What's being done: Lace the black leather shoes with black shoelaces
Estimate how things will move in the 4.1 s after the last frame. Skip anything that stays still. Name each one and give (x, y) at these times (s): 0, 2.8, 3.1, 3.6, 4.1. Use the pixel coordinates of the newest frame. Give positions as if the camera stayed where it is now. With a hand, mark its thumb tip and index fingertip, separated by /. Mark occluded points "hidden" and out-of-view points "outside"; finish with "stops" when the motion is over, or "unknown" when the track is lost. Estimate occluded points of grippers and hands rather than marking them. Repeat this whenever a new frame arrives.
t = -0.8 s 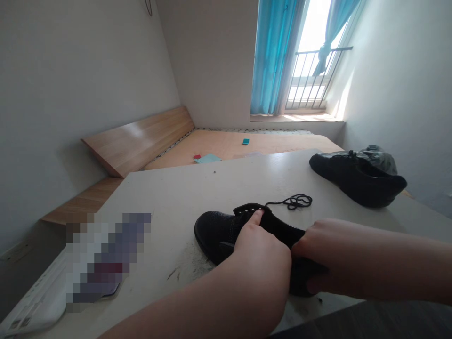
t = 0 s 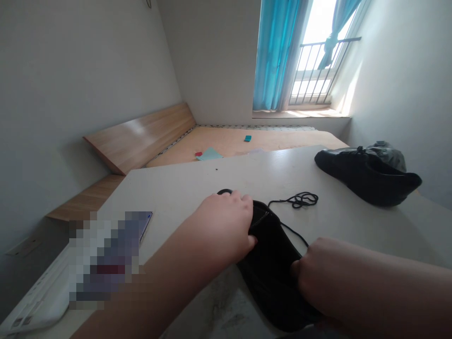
black leather shoe: (267, 259) (273, 272) (278, 262) (274, 259) (255, 253)
black shoelace: (302, 201) (302, 201) (302, 201) (290, 205) (246, 174)
left hand: (251, 235)/(246, 216) (245, 235)/(248, 221) (251, 238)/(252, 213) (251, 238)/(251, 233) (249, 210)/(232, 199)

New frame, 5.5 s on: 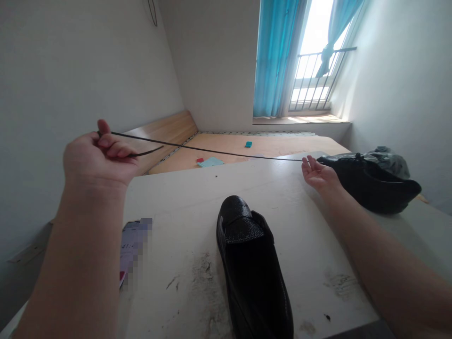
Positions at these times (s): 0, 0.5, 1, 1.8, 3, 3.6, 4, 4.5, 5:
black shoelace: (201, 150) (222, 188) (237, 187) (215, 190) (226, 193) (223, 193) (211, 203) stops
left hand: (112, 139)/(124, 128) (172, 144)/(186, 146) (228, 194)/(234, 196) (249, 225)/(250, 223) (225, 204)/(224, 198) (220, 172)/(219, 192) (206, 195)/(201, 205) (209, 218)/(209, 229) (218, 219)/(211, 235)
right hand: (313, 152)/(309, 152) (289, 157)/(287, 159) (266, 216)/(265, 217) (262, 222)/(268, 221) (249, 167)/(251, 181) (246, 169)/(241, 176) (238, 228)/(247, 231) (234, 218)/(235, 228) (233, 224)/(228, 230)

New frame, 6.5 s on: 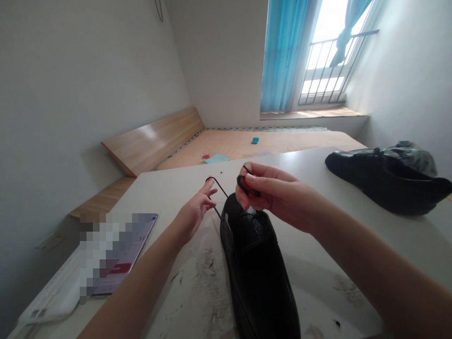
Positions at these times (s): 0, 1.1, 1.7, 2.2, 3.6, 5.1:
black shoelace: (220, 186) (281, 235) (250, 215) (248, 222) (247, 240) hidden
left hand: (212, 200)/(221, 177) (221, 197)/(232, 195) (236, 216)/(237, 217) (226, 199)/(218, 220) (222, 205)/(221, 211) unknown
right hand: (239, 177)/(246, 189) (298, 149)/(290, 172) (227, 197)/(226, 199) (238, 190)/(225, 194) (228, 206)/(237, 219) unknown

